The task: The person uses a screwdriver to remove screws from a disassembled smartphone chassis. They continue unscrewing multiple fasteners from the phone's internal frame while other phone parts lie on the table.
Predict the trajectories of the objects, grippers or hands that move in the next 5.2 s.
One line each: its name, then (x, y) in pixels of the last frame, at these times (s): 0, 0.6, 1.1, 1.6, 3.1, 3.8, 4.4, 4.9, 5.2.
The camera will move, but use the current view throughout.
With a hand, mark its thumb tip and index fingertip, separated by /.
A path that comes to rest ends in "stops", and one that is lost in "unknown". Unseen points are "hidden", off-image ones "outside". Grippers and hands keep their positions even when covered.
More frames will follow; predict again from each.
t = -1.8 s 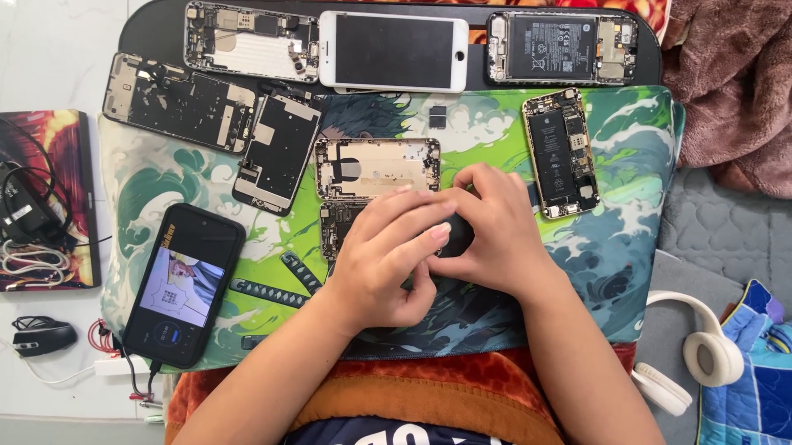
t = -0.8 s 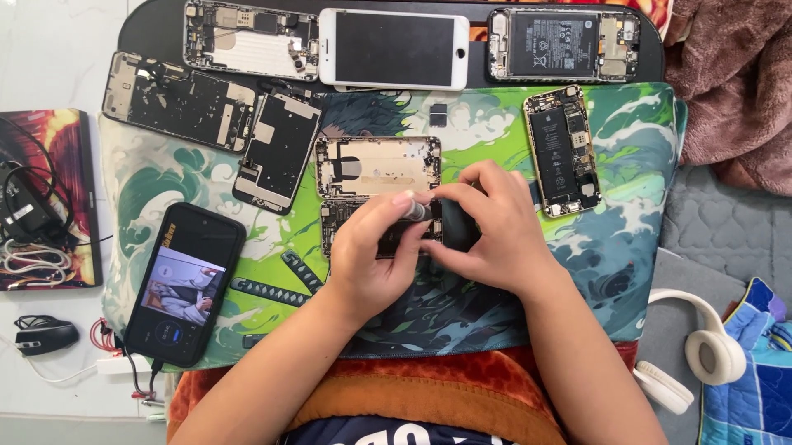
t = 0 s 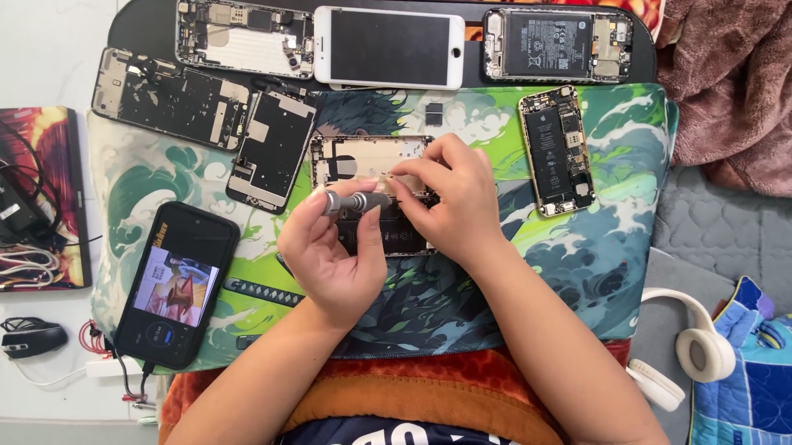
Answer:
silver precision screwdriver: (358, 201) (436, 227) (440, 226) (440, 226) (444, 242) (436, 233) (430, 226) (383, 212) (375, 206)
left hand: (373, 206)/(321, 190) (442, 234)/(436, 208) (443, 233)/(443, 207) (442, 233)/(445, 209) (426, 258)/(468, 243) (421, 257)/(464, 238) (437, 232)/(434, 209) (407, 220)/(362, 195) (394, 213)/(344, 190)
right hand: (392, 176)/(397, 178) (428, 244)/(423, 195) (429, 243)/(423, 197) (429, 244)/(423, 196) (416, 243)/(425, 196) (421, 242)/(424, 196) (426, 246)/(424, 196) (432, 210)/(433, 212) (402, 183)/(402, 180)

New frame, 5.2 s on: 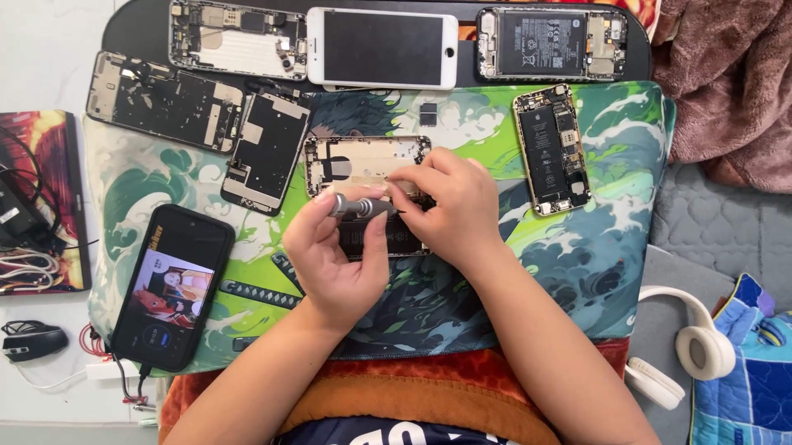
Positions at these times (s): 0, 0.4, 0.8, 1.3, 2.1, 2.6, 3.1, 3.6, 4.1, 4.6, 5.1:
silver precision screwdriver: (363, 206) (354, 198) (423, 220) (433, 231) (431, 235) (432, 236) (434, 236) (433, 234) (427, 226) (388, 217) (423, 225)
left hand: (383, 213)/(331, 191) (373, 206)/(327, 181) (434, 230)/(423, 201) (431, 237)/(442, 216) (417, 256)/(455, 235) (422, 256)/(456, 236) (415, 250)/(457, 237) (413, 251)/(460, 238) (428, 233)/(430, 210) (403, 226)/(364, 199) (431, 234)/(421, 205)
right hand: (393, 183)/(393, 180) (420, 224)/(424, 193) (421, 245)/(422, 200) (419, 244)/(417, 201) (416, 240)/(416, 200) (416, 240)/(416, 199) (414, 240)/(415, 201) (414, 239)/(416, 201) (415, 246)/(418, 200) (420, 224)/(422, 227) (422, 256)/(417, 199)

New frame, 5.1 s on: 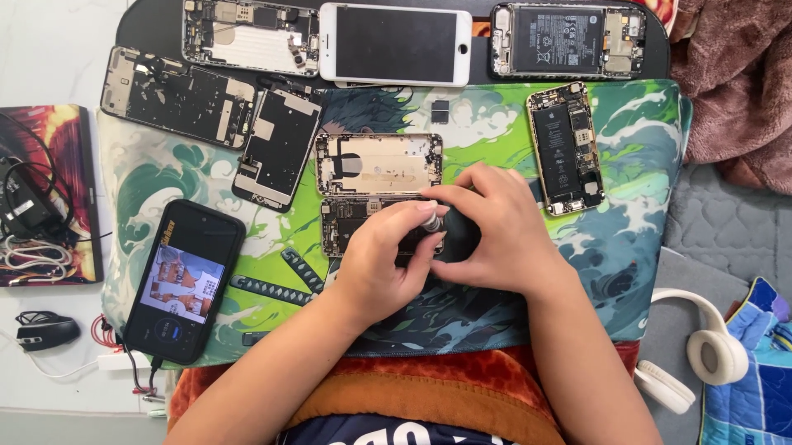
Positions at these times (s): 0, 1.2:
silver precision screwdriver: (432, 222) (375, 210)
left hand: (440, 231)/(431, 202) (393, 218)/(345, 198)
right hand: (430, 254)/(426, 196) (427, 199)/(425, 201)

